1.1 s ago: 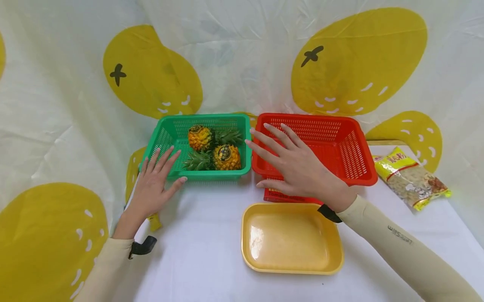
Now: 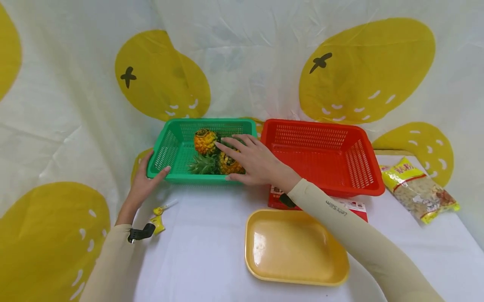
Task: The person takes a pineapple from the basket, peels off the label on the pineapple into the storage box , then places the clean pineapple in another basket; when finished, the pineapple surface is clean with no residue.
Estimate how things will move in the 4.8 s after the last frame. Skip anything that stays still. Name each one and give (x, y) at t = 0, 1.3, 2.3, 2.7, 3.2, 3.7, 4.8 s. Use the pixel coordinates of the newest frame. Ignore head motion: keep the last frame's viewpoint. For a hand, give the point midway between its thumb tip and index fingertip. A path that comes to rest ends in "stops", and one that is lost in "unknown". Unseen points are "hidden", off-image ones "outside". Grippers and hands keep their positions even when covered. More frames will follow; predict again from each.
small pineapple: (225, 164) (225, 164) (225, 165) (226, 164) (223, 162) (218, 156) (212, 173)
round black and gold label: (229, 159) (229, 159) (231, 161) (231, 160) (230, 157) (226, 151) (221, 170)
right hand: (225, 161) (227, 161) (229, 163) (229, 164) (227, 161) (223, 156) (215, 174)

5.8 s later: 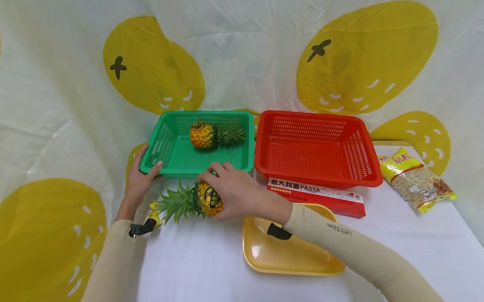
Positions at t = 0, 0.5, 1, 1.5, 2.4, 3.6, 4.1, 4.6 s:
small pineapple: (200, 200) (202, 211) (203, 214) (205, 213) stops
round black and gold label: (213, 198) (213, 209) stops
left hand: (158, 154) (158, 154) (158, 155) (158, 154) (133, 162) (211, 207) (211, 212) (212, 212)
right hand: (209, 200) (209, 211) (210, 213) stops

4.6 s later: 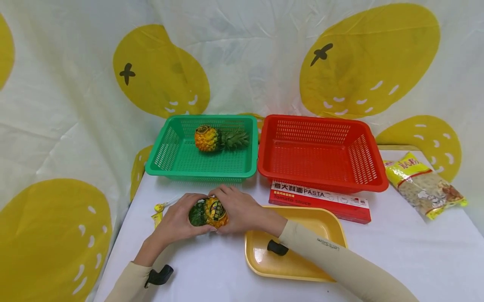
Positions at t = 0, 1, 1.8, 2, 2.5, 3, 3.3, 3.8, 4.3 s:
round black and gold label: (217, 211) (216, 213) (216, 212) (216, 211) (223, 203) (236, 205) (249, 209) (267, 217) (269, 226)
right hand: (216, 214) (223, 201) (223, 207) (223, 206) (230, 198) (244, 199) (258, 204) (274, 212) (278, 223)

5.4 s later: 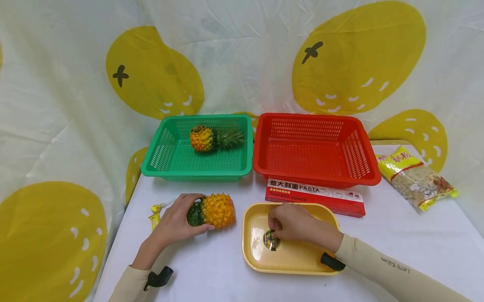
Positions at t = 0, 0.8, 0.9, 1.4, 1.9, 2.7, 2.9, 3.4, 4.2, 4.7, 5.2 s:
left hand: (213, 212) (213, 213) (213, 213) (213, 213) (213, 213) (213, 214) (212, 215) (205, 208) (165, 169) (157, 162) (160, 162)
right hand: (277, 234) (253, 216) (246, 211) (218, 206) (213, 208) (215, 213) (215, 214) stops

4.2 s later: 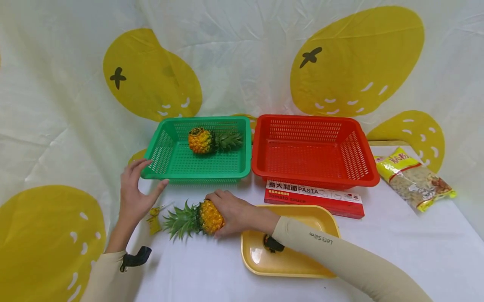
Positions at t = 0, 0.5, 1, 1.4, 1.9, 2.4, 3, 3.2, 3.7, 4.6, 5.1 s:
small pineapple: (204, 218) (204, 218) (204, 218) (204, 218) (204, 217) (210, 214) (214, 207) (218, 201) (229, 190) (254, 162) (268, 150)
left hand: (163, 172) (155, 164) stops
right hand: (213, 219) (213, 219) (213, 219) (212, 219) (212, 217) (219, 214) (225, 210) (229, 203) (239, 192) (262, 164) (277, 152)

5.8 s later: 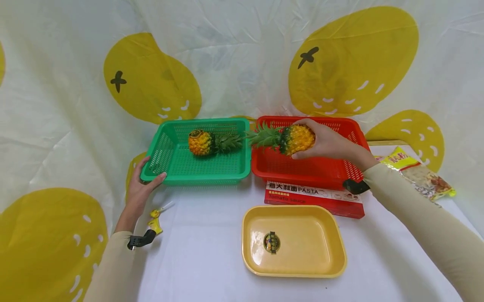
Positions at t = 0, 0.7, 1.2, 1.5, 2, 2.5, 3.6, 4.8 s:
small pineapple: (291, 139) (303, 139) (302, 139) (300, 140) stops
right hand: (299, 142) (313, 139) (312, 139) (311, 140) (308, 140) (308, 141) (306, 136) (243, 132)

